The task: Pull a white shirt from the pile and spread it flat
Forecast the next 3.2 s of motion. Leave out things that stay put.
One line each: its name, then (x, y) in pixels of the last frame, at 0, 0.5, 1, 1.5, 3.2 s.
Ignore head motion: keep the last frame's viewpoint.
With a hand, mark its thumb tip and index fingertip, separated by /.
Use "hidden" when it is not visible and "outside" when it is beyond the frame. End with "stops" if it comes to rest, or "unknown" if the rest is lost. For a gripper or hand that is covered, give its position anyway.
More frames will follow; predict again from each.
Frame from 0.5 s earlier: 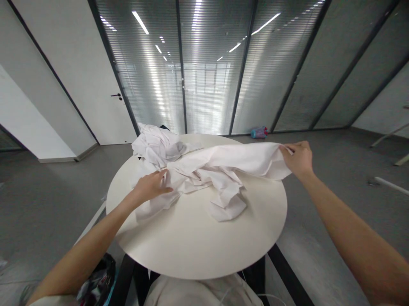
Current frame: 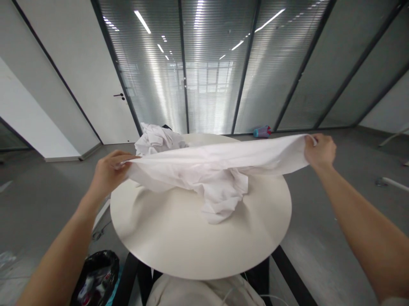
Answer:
white button-up shirt: (214, 170) (207, 181) (221, 201) (217, 203) (246, 209)
left hand: (130, 161)/(138, 157) (188, 205)/(196, 183) (178, 195)/(192, 203) (185, 196)/(189, 181) (248, 160)/(252, 150)
right hand: (306, 138)/(306, 138) (243, 167)/(245, 169) (290, 195)/(289, 191) (287, 165)/(277, 164) (290, 148)/(292, 146)

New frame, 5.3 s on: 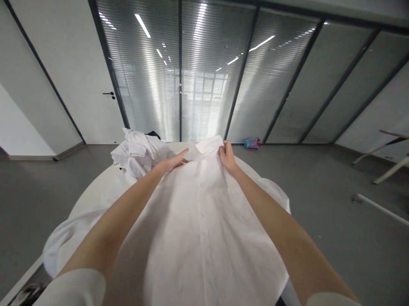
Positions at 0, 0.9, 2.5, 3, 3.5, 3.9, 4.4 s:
white button-up shirt: (201, 225) (200, 220) (198, 217) (200, 216) (201, 224) stops
right hand: (219, 148)/(219, 146) (211, 153)/(210, 151) unknown

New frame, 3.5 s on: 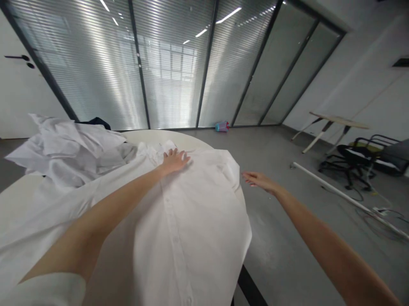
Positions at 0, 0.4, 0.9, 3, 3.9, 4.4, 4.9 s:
white button-up shirt: (169, 221) (170, 219) (167, 221) (172, 208) (152, 242) (152, 236) (152, 237)
left hand: (189, 158)/(184, 153) (189, 164)/(184, 155) (186, 164)/(182, 155) (188, 156)/(188, 151) outside unknown
right hand: (244, 170)/(242, 172) (228, 176)/(222, 170) (260, 155)/(257, 158) (222, 145)/(224, 147) (148, 161)/(153, 152) stops

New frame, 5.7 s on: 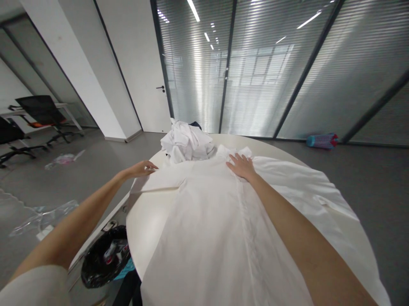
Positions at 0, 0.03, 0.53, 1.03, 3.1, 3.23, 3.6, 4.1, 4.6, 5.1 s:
white button-up shirt: (230, 225) (230, 225) (230, 223) (234, 276) stops
white button-up shirt: (187, 143) (187, 143) (187, 143) (187, 143) (201, 175) (210, 173) (227, 155) (242, 183) (234, 181) (242, 192)
left hand: (155, 170)/(155, 169) (157, 170)/(156, 170) (154, 155)/(152, 154) (232, 167)/(223, 157) (172, 165)/(173, 152) (171, 165)/(166, 160) (173, 135)/(157, 109) (190, 170)/(194, 167) (218, 205)/(228, 204) (199, 185)/(208, 189)
right hand: (227, 163)/(230, 155) (227, 163)/(230, 155) (226, 162)/(229, 155) (244, 165)/(250, 158) (226, 145)/(227, 147) (243, 139)/(246, 143) (329, 99)/(322, 108) unknown

